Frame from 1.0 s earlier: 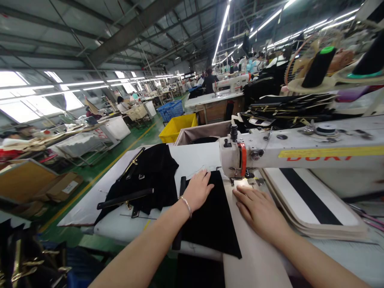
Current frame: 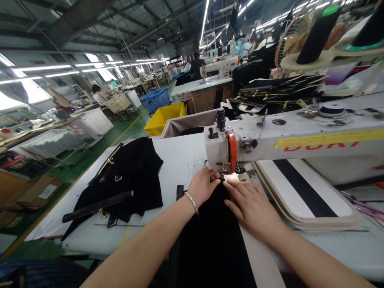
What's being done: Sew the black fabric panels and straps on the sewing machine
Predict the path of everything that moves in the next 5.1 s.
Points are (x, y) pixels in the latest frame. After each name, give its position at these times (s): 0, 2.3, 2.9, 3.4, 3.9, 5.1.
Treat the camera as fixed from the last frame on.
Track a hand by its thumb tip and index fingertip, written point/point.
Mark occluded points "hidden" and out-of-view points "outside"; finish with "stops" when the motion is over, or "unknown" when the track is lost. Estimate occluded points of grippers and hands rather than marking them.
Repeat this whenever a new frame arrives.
black zippered fabric panel: (211, 238) (207, 215) (203, 187) (200, 172) (198, 167) (196, 154)
beige rounded panel: (255, 248) (246, 224) (239, 194) (236, 185) (235, 184) (232, 180)
left hand: (218, 182)/(219, 181) (226, 219)/(233, 201) (225, 235)/(235, 231) (222, 211)/(230, 208) (221, 203)/(229, 198) (219, 186)/(224, 183)

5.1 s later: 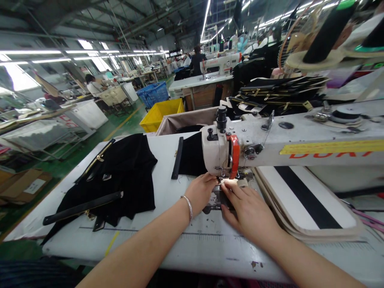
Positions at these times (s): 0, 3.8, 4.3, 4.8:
beige rounded panel with black stripe: (305, 196) (235, 245) (228, 223) (228, 221)
left hand: (215, 188)/(220, 185) (224, 211)/(228, 196) (104, 206)/(115, 187) (100, 190)/(99, 180)

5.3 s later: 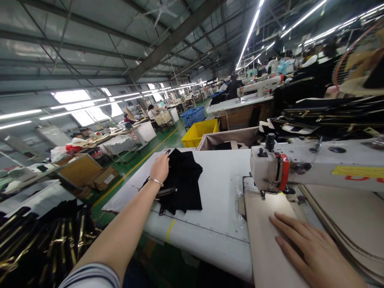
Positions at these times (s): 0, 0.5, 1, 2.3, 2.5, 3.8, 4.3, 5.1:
beige rounded panel with black stripe: (276, 244) (286, 260) (286, 265) (305, 278) (304, 276) (298, 255) (289, 233) (284, 217)
black zippered fabric panel: (179, 168) (202, 205) (181, 203) (248, 256) (247, 254) (248, 241) (245, 219) (242, 198)
left hand: (173, 162)/(174, 160) (209, 177)/(209, 174) (202, 159)/(204, 162) (264, 213)/(268, 207) (263, 211)/(268, 206) (276, 258)/(284, 236) (273, 250)/(280, 237) (270, 253)/(278, 253)
right hand: (280, 244)/(272, 219) (275, 226)/(266, 208) (277, 223)/(266, 207) (272, 226)/(266, 206) (272, 225)/(267, 205) unknown

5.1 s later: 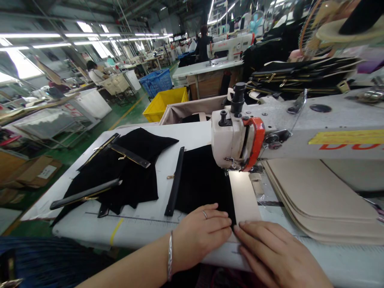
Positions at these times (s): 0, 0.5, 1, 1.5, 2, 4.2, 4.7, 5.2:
beige rounded panel with black stripe: (244, 194) (241, 184) (238, 177) (238, 175) (237, 174) hidden hidden hidden
black zippered fabric panel: (203, 181) (202, 166) (198, 153) (198, 146) (197, 145) hidden hidden hidden
beige rounded panel: (312, 190) (312, 190) (312, 190) (312, 190) (312, 190) (251, 257) (241, 240) hidden
left hand: (227, 238)/(235, 234) (223, 210)/(231, 206) (221, 187)/(227, 186) (219, 178)/(226, 178) (219, 176)/(226, 177) (232, 219)/(241, 205) (227, 193)/(232, 186) (154, 162)/(156, 151)
right hand: (250, 249)/(237, 233) (242, 222)/(233, 206) (236, 203)/(230, 187) (233, 196)/(229, 179) (234, 196)/(229, 179) unknown

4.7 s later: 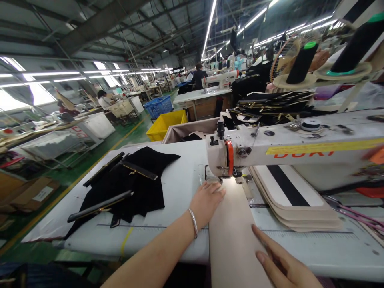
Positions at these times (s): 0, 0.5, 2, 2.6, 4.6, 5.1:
black zippered fabric panel: (151, 162) (150, 162) (209, 244) (209, 236) (205, 240) (206, 236)
beige rounded panel: (235, 236) hidden (254, 253) (250, 246) (243, 237) (243, 232)
left hand: (223, 198)/(227, 192) (160, 175)/(161, 166) (216, 192)/(219, 190) (218, 186)/(220, 185) outside/(227, 275) (225, 231)/(231, 211)

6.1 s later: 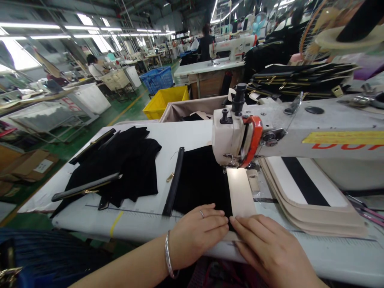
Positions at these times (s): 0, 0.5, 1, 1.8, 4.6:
black zippered fabric panel: (202, 180) (202, 166) (199, 152) (198, 143) hidden
beige rounded panel: (241, 190) (239, 183) (237, 175) (235, 173) hidden
beige rounded panel with black stripe: (303, 181) (303, 181) (303, 181) (303, 181) (237, 233)
left hand: (223, 235)/(233, 230) (222, 212)/(228, 208) (219, 188)/(225, 186) (218, 175)/(225, 174) (227, 197)/(230, 183)
right hand: (241, 238)/(231, 221) (237, 222)/(230, 205) (231, 204)/(228, 187) (229, 194)/(227, 177) unknown

